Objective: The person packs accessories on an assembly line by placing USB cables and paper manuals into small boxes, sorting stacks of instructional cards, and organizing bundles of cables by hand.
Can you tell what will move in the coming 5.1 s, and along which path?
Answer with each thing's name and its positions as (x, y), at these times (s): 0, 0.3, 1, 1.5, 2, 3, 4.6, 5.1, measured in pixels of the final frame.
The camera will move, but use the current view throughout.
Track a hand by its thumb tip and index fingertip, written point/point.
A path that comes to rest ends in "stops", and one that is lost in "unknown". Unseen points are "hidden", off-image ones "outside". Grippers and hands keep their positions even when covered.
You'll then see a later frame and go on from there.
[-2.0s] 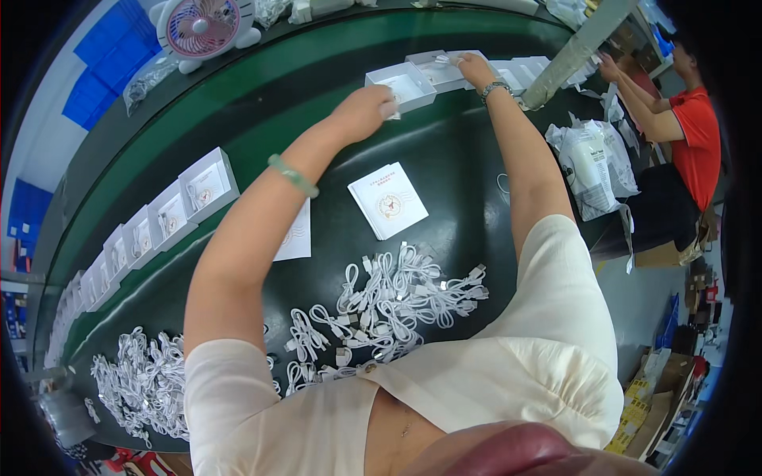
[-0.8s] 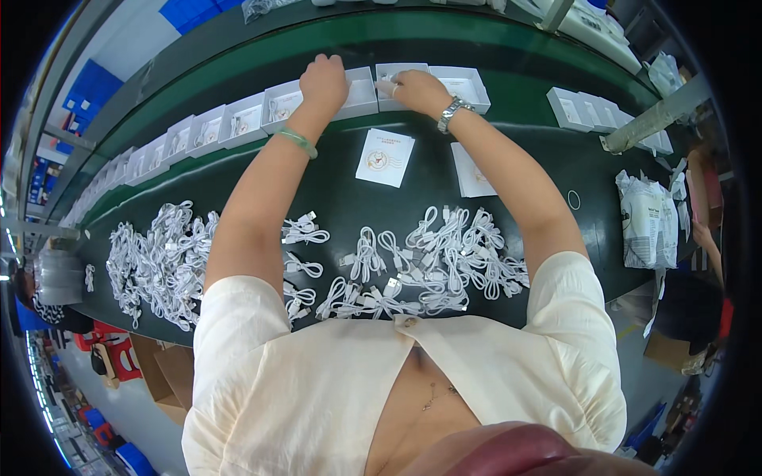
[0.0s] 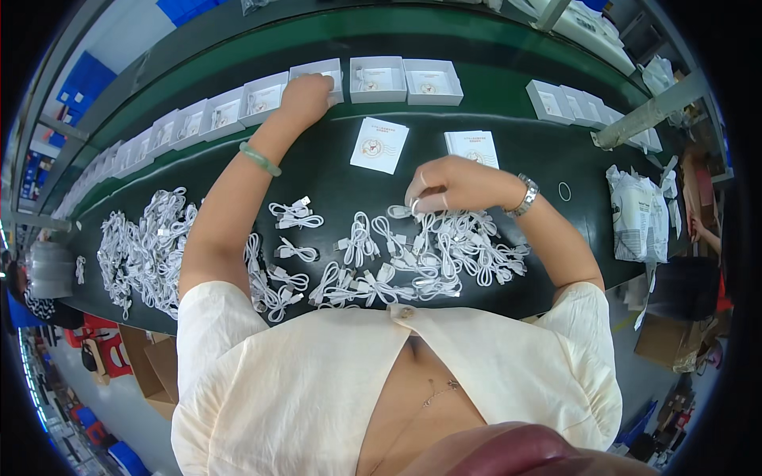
open white box: hidden hidden hidden hidden hidden (563, 98) (482, 80) (482, 80)
coiled white USB cable: (405, 209) (434, 80) (402, 82) (402, 82) (402, 82) (402, 82) hidden hidden
coiled white USB cable: (292, 208) (292, 208) (334, 186) (376, 125) (374, 84) (434, 107) hidden hidden
coiled white USB cable: hidden (410, 210) (403, 212) (464, 141) (515, 91) (448, 87) (448, 87) hidden
coiled white USB cable: hidden hidden hidden hidden hidden hidden (454, 76) (404, 61)
coiled white USB cable: hidden hidden hidden hidden hidden hidden (367, 119) (369, 52)
left hand: (331, 98)/(325, 91) (331, 146)/(324, 134) (342, 178)/(341, 180) (387, 132)/(385, 119) (366, 87)/(372, 86) (434, 109)/(440, 100) (381, 120)/(373, 126) (387, 57)/(373, 61)
right hand: (422, 208)/(415, 203) (428, 73)/(426, 69) (422, 233)/(403, 216) (465, 152)/(458, 145) (509, 86)/(512, 88) (539, 96)/(551, 92) (453, 81)/(454, 80) (408, 64)/(412, 61)

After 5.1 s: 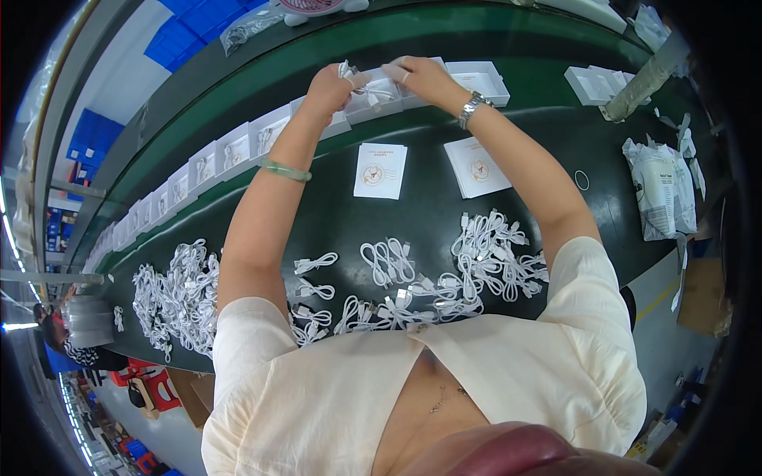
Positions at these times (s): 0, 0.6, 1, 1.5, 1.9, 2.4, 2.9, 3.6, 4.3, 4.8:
open white box: hidden hidden hidden hidden hidden (634, 91) (614, 85) (601, 80) (591, 84) (531, 74)
coiled white USB cable: (349, 75) (345, 88) (330, 95) hidden hidden hidden hidden hidden hidden hidden
coiled white USB cable: hidden (447, 71) (442, 85) (427, 93) stops
coiled white USB cable: (374, 262) (374, 262) (374, 262) (374, 262) (374, 262) (399, 240) (406, 237) (399, 234) (403, 230) (408, 215)
left hand: (368, 76)/(356, 83) (349, 88)/(345, 83) (332, 90)/(331, 85) (387, 111)/(375, 98) (411, 231)/(416, 203) (396, 258)/(398, 248) (409, 257)/(409, 252) (404, 255)/(407, 248) (407, 250)/(410, 245) (416, 230)/(417, 227)
right hand: (392, 78)/(396, 72) (456, 78)/(459, 77) (440, 84)/(441, 83) (456, 174)/(450, 166) (486, 258)/(468, 235) (490, 224)/(483, 205) (598, 80)/(595, 72) (583, 80)/(588, 81) (578, 79)/(587, 79) (505, 69)/(513, 61)

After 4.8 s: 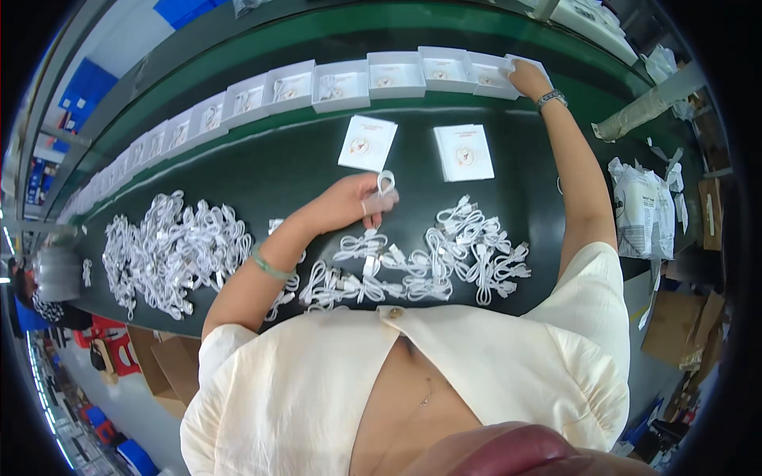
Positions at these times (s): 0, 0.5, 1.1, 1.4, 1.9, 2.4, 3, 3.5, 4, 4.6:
open white box: (526, 76) (490, 71) stops
coiled white USB cable: (385, 187) (331, 166) (339, 90) (343, 61) (323, 72) (318, 84) (314, 86) (281, 91) hidden hidden
coiled white USB cable: hidden (421, 239) (375, 227) (375, 196) (398, 54) (341, 66) (341, 66) (341, 66) hidden hidden
coiled white USB cable: hidden hidden hidden (382, 222) (382, 222) (382, 222) (411, 75) (383, 69) hidden hidden
left hand: (391, 204)/(392, 202) (340, 183)/(350, 173) (343, 96)/(345, 91) (347, 70)/(336, 68) (323, 82)/(327, 76) (331, 86)/(314, 88) (323, 86)/(310, 88) (358, 113)/(355, 111) (359, 159)/(408, 21) unknown
right hand: (502, 70)/(512, 64) (446, 230)/(436, 216) (394, 197)/(393, 177) (397, 212)/(402, 198) (398, 52)/(405, 50) (364, 125)/(379, 120) (405, 71)/(406, 68) (408, 136)/(404, 125) (429, 258)/(435, 246) (439, 94)/(446, 98)

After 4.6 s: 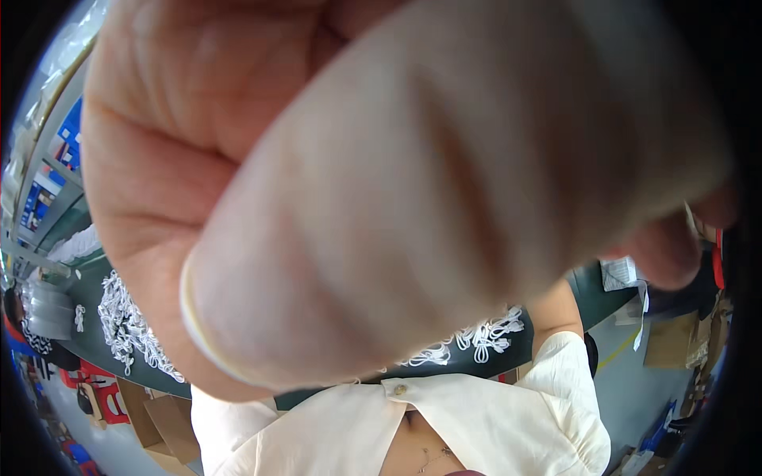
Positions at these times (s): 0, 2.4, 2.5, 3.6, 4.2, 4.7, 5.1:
thick bundle of white cards: hidden hidden hidden (633, 264) (655, 256) (497, 216) (431, 204)

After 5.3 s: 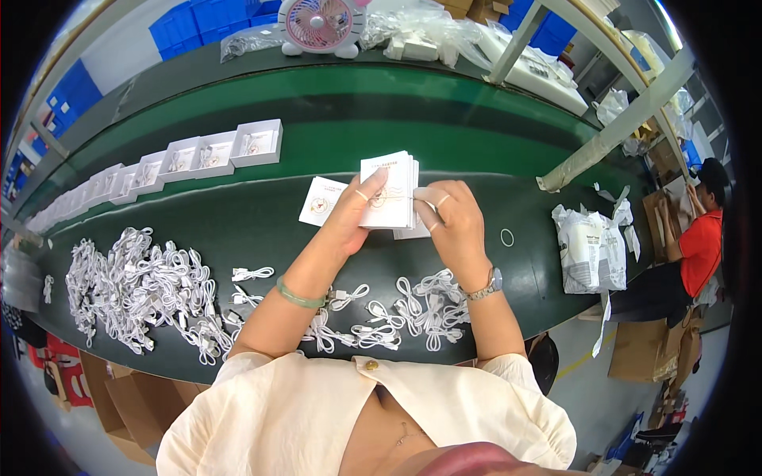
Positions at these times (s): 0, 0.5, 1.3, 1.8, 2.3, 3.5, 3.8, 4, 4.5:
thin stack of white cards: (321, 201) (321, 201) (321, 201) (321, 201) (331, 201) (356, 171) (411, 205) (410, 206) (443, 186)
medium stack of white cards: (411, 232) (411, 232) (411, 232) (411, 232) (411, 232) (411, 232) (411, 232) (411, 232) (443, 210)
thick bundle of white cards: (388, 190) (358, 173) (418, 209) (430, 205) (414, 219) (414, 219) (414, 219) (414, 219) (444, 198)
rubber band: (391, 196) (441, 249) hidden hidden hidden hidden hidden hidden hidden
left hand: (381, 170)/(398, 167) (337, 158)/(352, 154) (407, 189)/(415, 187) (374, 174)/(364, 160) (325, 186)/(316, 172) (349, 173)/(347, 153) (402, 198)/(395, 157) (398, 191)/(376, 166) (442, 183)/(437, 175)
right hand: (423, 202)/(422, 193) (458, 260)/(460, 254) (521, 212)/(521, 194) (435, 192)/(435, 174) (430, 193)/(443, 173) (449, 224)/(446, 209) (443, 212)/(441, 202) (442, 212)/(440, 204) (459, 179)/(446, 181)

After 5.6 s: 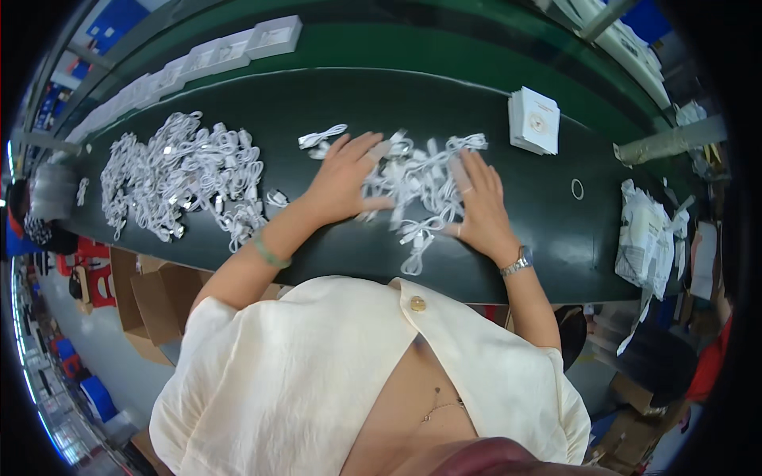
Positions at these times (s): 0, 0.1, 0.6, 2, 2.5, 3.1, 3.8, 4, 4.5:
pile of white USB cables: (419, 181) (414, 153) (390, 164) stops
handful of white USB cables: (226, 167) (226, 167) (207, 165) (347, 156) stops
handful of white USB cables: hidden hidden (165, 164) (188, 135) (196, 120) (410, 65) (420, 135) stops
small bunch of white USB cables: hidden hidden hidden hidden hidden (260, 123) (260, 123) (263, 127) (325, 97)
left hand: (385, 204)/(383, 145) (393, 175)/(386, 126) (222, 156)/(198, 138) (196, 163)/(180, 114) (193, 140)/(184, 111) (402, 100)/(391, 69) (221, 111)/(197, 98) (268, 120)/(254, 94) (341, 113)/(333, 85)
right hand: (439, 229)/(455, 162) (443, 195)/(454, 136) (352, 275)/(323, 253) (455, 165)/(451, 153) (448, 163)/(444, 152) (464, 157)/(460, 145) (477, 151)/(481, 133) (478, 153)/(482, 135) (484, 151)/(485, 137)

